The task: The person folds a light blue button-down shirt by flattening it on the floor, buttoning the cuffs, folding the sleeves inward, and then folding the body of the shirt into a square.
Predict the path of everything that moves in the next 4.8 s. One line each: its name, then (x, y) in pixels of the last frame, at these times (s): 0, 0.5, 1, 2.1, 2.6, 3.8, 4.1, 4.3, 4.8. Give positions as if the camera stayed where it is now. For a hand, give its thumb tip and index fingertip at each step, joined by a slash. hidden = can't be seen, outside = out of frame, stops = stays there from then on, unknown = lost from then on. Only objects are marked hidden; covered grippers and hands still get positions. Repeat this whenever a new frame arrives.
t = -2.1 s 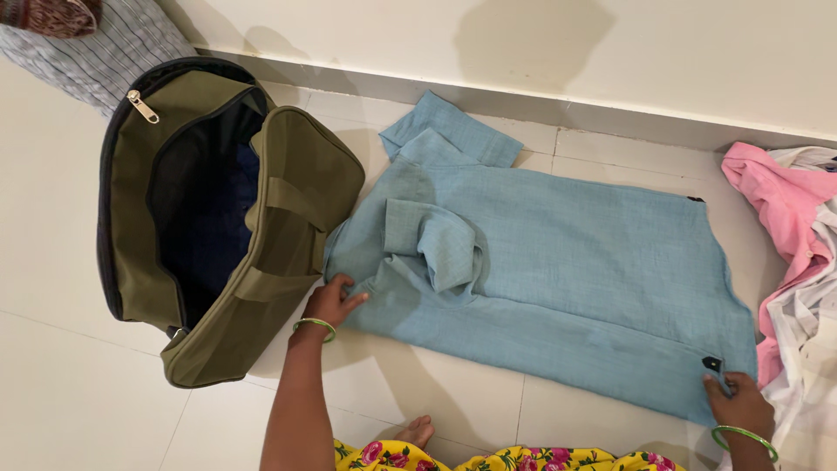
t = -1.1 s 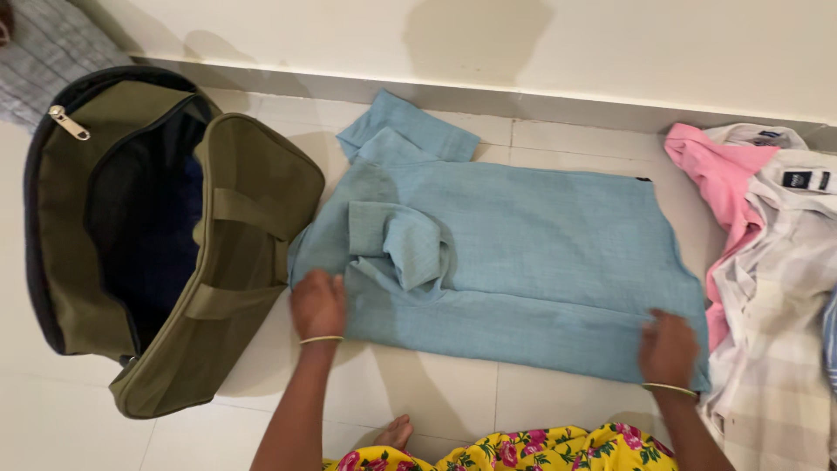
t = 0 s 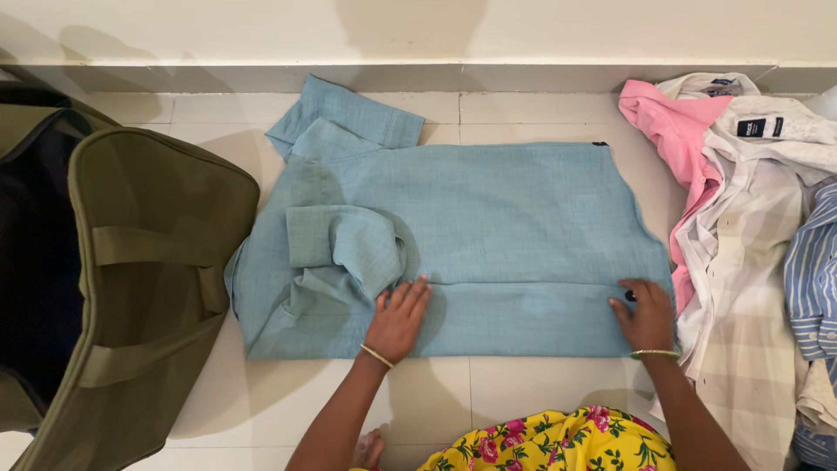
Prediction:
light blue button-down shirt: (449, 246) (448, 242) (453, 244) (455, 251) (454, 249) (452, 293) (458, 261) stops
left hand: (420, 316)/(426, 286) (417, 286)/(413, 279) (428, 348)/(430, 313) (295, 327)/(278, 295) (294, 277)/(273, 257) (386, 287)/(380, 275) (493, 435)/(498, 427) (486, 455)/(491, 442) (484, 440)/(469, 413)
right hand: (612, 303)/(622, 283) (627, 277)/(627, 273) (541, 321)/(539, 293) (587, 338)/(599, 298) (593, 331)/(607, 291) (510, 399)/(515, 350) (522, 367)/(502, 349) (497, 380)/(504, 342) (494, 385)/(488, 373)

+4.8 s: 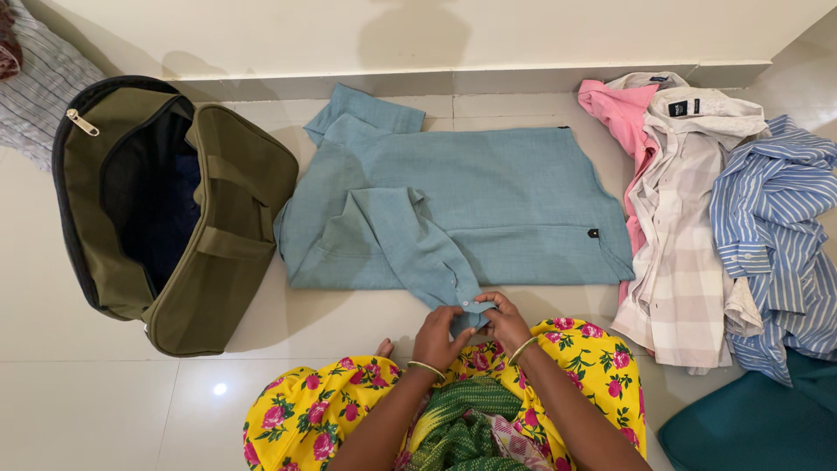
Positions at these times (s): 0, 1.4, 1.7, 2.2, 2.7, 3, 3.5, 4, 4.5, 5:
left hand: (472, 331)/(460, 313) (427, 320)/(421, 317) (432, 327)/(428, 317) (433, 330)/(429, 322) (438, 338)/(441, 330) stops
right hand: (482, 308)/(478, 300) (466, 322)/(464, 311) (463, 325)/(461, 316) (457, 337)/(459, 326) (455, 340)/(456, 331) (454, 343)/(456, 334) (451, 344)/(456, 334) (455, 345)/(455, 337) stops

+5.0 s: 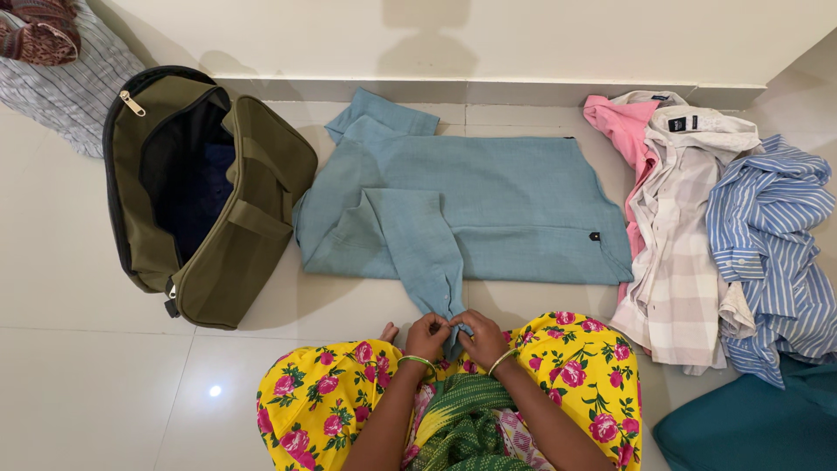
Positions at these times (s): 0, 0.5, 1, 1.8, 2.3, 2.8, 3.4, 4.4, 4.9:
right hand: (461, 334)/(455, 323) (461, 326)/(461, 315) (457, 324)/(458, 317) (462, 328)/(457, 320) (459, 331)/(448, 313) (454, 329)/(454, 327) (458, 325)/(460, 317) (474, 302)/(488, 282) (479, 300)/(497, 280)

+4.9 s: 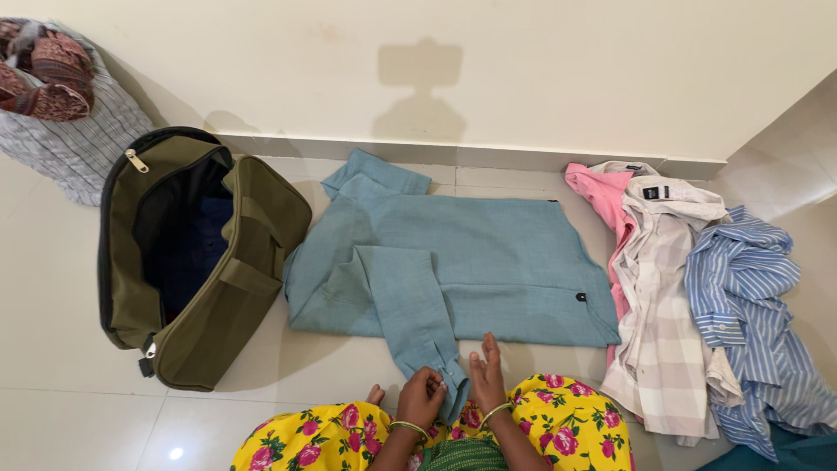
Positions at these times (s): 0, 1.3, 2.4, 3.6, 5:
left hand: (445, 387)/(438, 382) (385, 306)/(380, 300) (355, 288)/(359, 298) (356, 313)/(354, 316) (353, 295)/(346, 270)
right hand: (473, 354)/(491, 333) (461, 292)/(465, 288) (587, 280)/(585, 273) (601, 302)/(608, 288) (548, 296)/(555, 273)

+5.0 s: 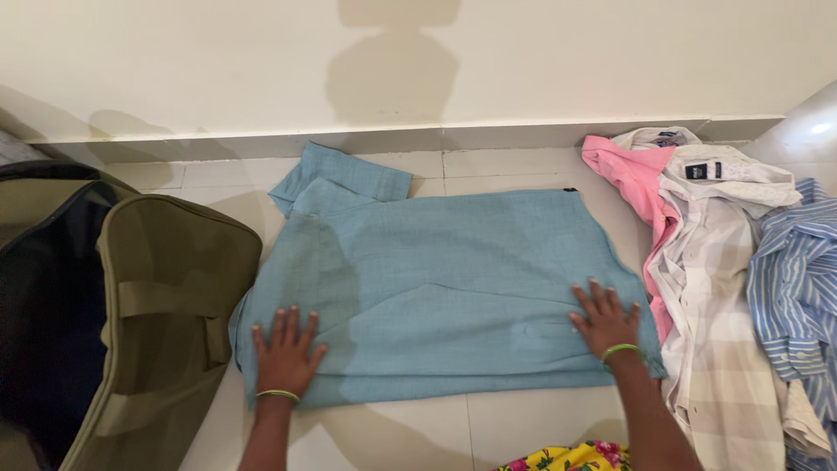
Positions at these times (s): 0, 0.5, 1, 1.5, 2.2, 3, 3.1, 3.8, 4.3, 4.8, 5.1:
light blue button-down shirt: (442, 290) (447, 286) (455, 346) (440, 353) (459, 351) (460, 353) (461, 351) (458, 354) (457, 354) (452, 351) (450, 349)
left hand: (324, 347)/(311, 313) (366, 313)/(351, 282) (367, 377)/(356, 337) (412, 355)/(407, 323) (376, 333)/(372, 299) (293, 304)/(273, 296) (299, 309)/(282, 301) (301, 328)/(298, 314) (296, 319)/(287, 308) (273, 302)/(255, 305) (385, 329)/(379, 307)
right hand: (570, 317)/(577, 286) (539, 302)/(542, 273) (555, 378)/(558, 339) (451, 375)/(440, 337) (509, 331)/(509, 295) (570, 308)/(586, 279) (571, 308)/(584, 278) (567, 312)/(583, 283) (568, 311)/(584, 282) (576, 305)/(598, 279) (482, 335)/(489, 295)

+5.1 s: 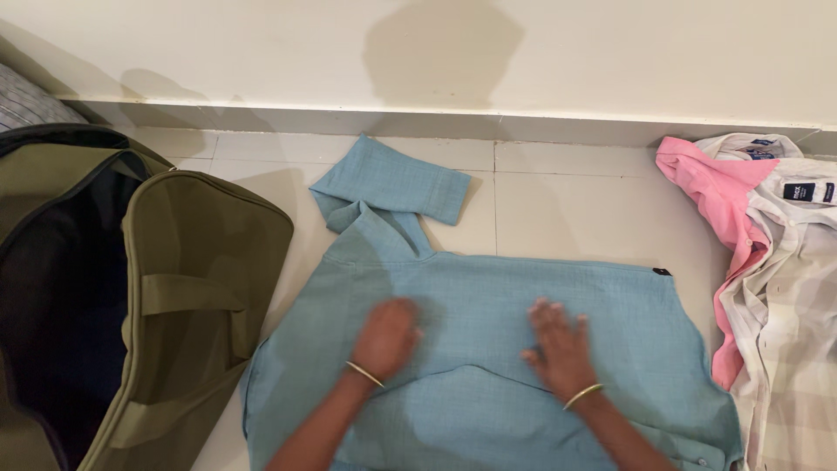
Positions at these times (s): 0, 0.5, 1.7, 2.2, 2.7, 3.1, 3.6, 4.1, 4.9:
light blue button-down shirt: (488, 364) (488, 364) (490, 366) (480, 397) (478, 413) stops
left hand: (417, 334)/(413, 309) (352, 319)/(341, 279) (326, 261)/(320, 246) (300, 319)/(307, 310) (301, 357)/(304, 347) (299, 360)/(303, 349) (299, 361)/(303, 356) (296, 356)/(293, 345) (411, 300)/(414, 289)
right hand: (523, 351)/(535, 308) (633, 326)/(654, 297) (667, 303)/(666, 295) (677, 383)/(663, 371) (677, 415)/(657, 398) (675, 424)/(655, 399) (682, 437)/(664, 413) (689, 440)/(660, 410) (663, 415)/(658, 402)

